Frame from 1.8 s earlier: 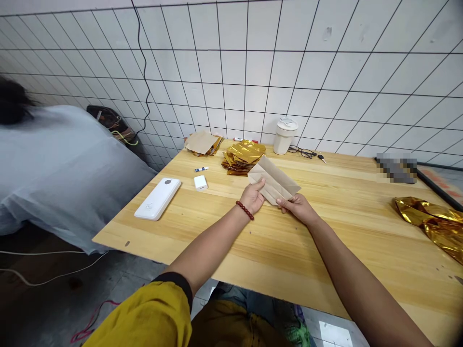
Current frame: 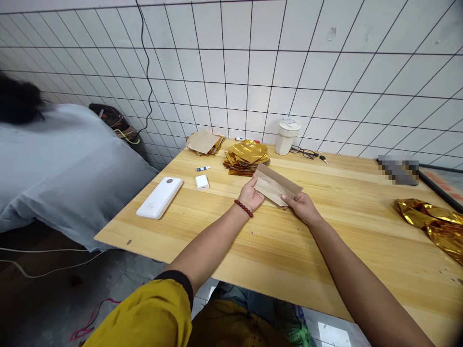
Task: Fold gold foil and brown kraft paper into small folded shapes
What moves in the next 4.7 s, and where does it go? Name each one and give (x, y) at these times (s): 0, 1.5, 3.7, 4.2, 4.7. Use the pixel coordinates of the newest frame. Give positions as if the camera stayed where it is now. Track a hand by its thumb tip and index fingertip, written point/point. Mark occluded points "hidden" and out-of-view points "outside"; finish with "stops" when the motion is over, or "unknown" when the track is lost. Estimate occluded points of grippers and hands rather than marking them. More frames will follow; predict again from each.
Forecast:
gold foil sheet with brown kraft paper backing: (276, 185) (274, 186) (283, 177) (283, 178) (287, 176)
right hand: (280, 197)/(281, 203) (287, 192)/(287, 200) (292, 188)/(294, 183) stops

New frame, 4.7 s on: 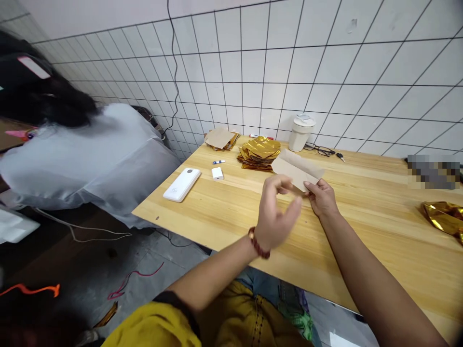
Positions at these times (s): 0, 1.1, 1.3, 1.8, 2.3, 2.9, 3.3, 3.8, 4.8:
gold foil sheet with brown kraft paper backing: (297, 171) (285, 175) (290, 176) (282, 180) (280, 179) (286, 180) (285, 181) (281, 178) (280, 177)
right hand: (303, 184)/(305, 178) (294, 186)/(295, 180) (296, 185)/(297, 179) (292, 189)/(290, 180) (295, 187)/(290, 182) (294, 188)/(294, 176) (293, 191)/(294, 177) (293, 191)/(290, 182) (300, 181)/(295, 188)

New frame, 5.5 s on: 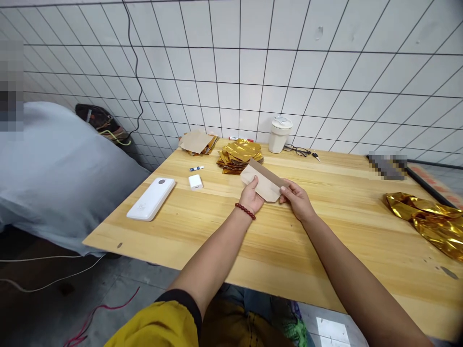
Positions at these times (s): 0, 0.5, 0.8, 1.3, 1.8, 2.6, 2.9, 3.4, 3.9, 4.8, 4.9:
right hand: (280, 188)/(277, 180) (276, 196)/(272, 186) (277, 191)/(270, 188) (278, 189)/(276, 181) (273, 193)/(276, 195) (276, 191)/(275, 185) (275, 194)/(274, 182) (281, 188)/(279, 180) (278, 191)/(278, 181) (278, 197)/(274, 187) (280, 194)/(275, 186)

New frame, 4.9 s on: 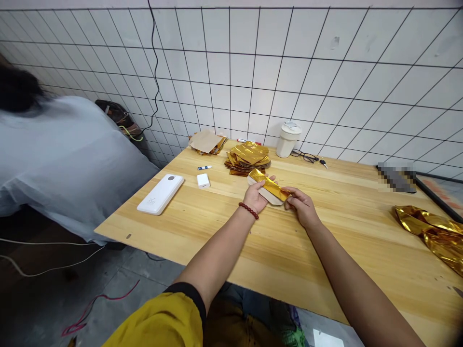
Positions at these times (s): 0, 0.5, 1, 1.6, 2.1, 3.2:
gold foil sheet with brown kraft paper backing: (269, 187) (266, 185) (278, 184) (295, 187) (276, 189) (281, 186)
left hand: (266, 181)/(267, 174) (266, 180)/(269, 174) (285, 188)/(285, 182) (285, 187)/(284, 185) (266, 175)/(266, 177) (270, 179)/(271, 177)
right hand: (286, 198)/(282, 190) (280, 198)/(282, 195) (281, 197)/(283, 197) (287, 194)/(289, 197) (290, 193)/(288, 183) (283, 197)/(289, 182)

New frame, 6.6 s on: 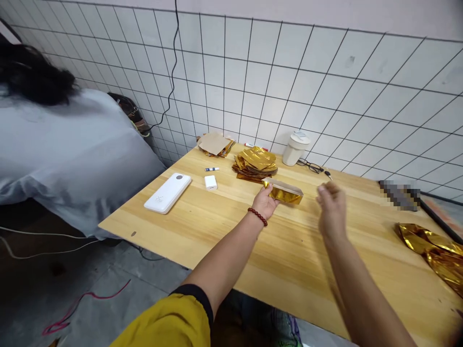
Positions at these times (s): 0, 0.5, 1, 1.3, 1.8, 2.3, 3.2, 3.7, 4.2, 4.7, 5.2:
gold foil sheet with brown kraft paper backing: (284, 192) (284, 193) (289, 187) (292, 186) (285, 184) (286, 185) (285, 186) (281, 186) (293, 186) (292, 189) (296, 197)
left hand: (273, 183)/(273, 180) (277, 184)/(278, 182) (298, 200)/(291, 196) (287, 187)/(284, 191) (289, 190)/(283, 189) (290, 191)/(286, 190) (290, 192)/(284, 192) (286, 192)/(280, 188) (300, 202)/(294, 200) (302, 203)/(295, 207) (286, 188)/(284, 190)
right hand: (318, 189)/(323, 182) (293, 203)/(296, 197) (303, 198)/(302, 199) (301, 200)/(304, 197) (301, 200)/(303, 195) (289, 203)/(295, 198) (292, 202)/(297, 198) (288, 206)/(298, 190) (297, 199)/(299, 203) (298, 200)/(298, 201) (302, 200)/(304, 199)

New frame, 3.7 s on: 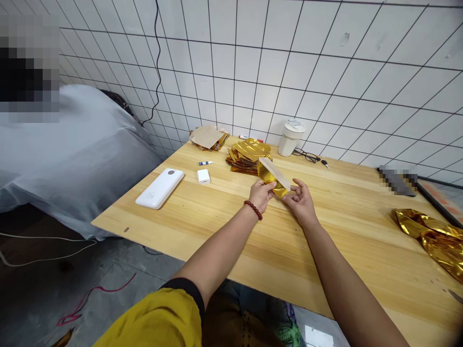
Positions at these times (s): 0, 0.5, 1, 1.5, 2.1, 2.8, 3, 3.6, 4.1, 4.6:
gold foil sheet with brown kraft paper backing: (274, 177) (287, 176) (285, 179) (290, 187) (281, 190) (281, 193) (282, 189) (282, 179) (281, 187) (287, 191)
left hand: (279, 183)/(274, 179) (293, 192)/(287, 191) (295, 193)/(289, 197) (279, 178)/(277, 181) (274, 183)/(273, 178) (270, 187)/(268, 183) (270, 183)/(267, 180) (278, 183)/(273, 176) (276, 178)/(270, 179) (286, 182)/(283, 189)
right hand: (282, 197)/(292, 181) (291, 190)/(293, 193) (291, 191)/(292, 192) (296, 191)/(298, 189) (284, 196)/(290, 195) (293, 195)/(294, 192) (296, 193)/(296, 191) (293, 189)/(294, 189) (296, 188)/(293, 188) (303, 185)/(302, 192)

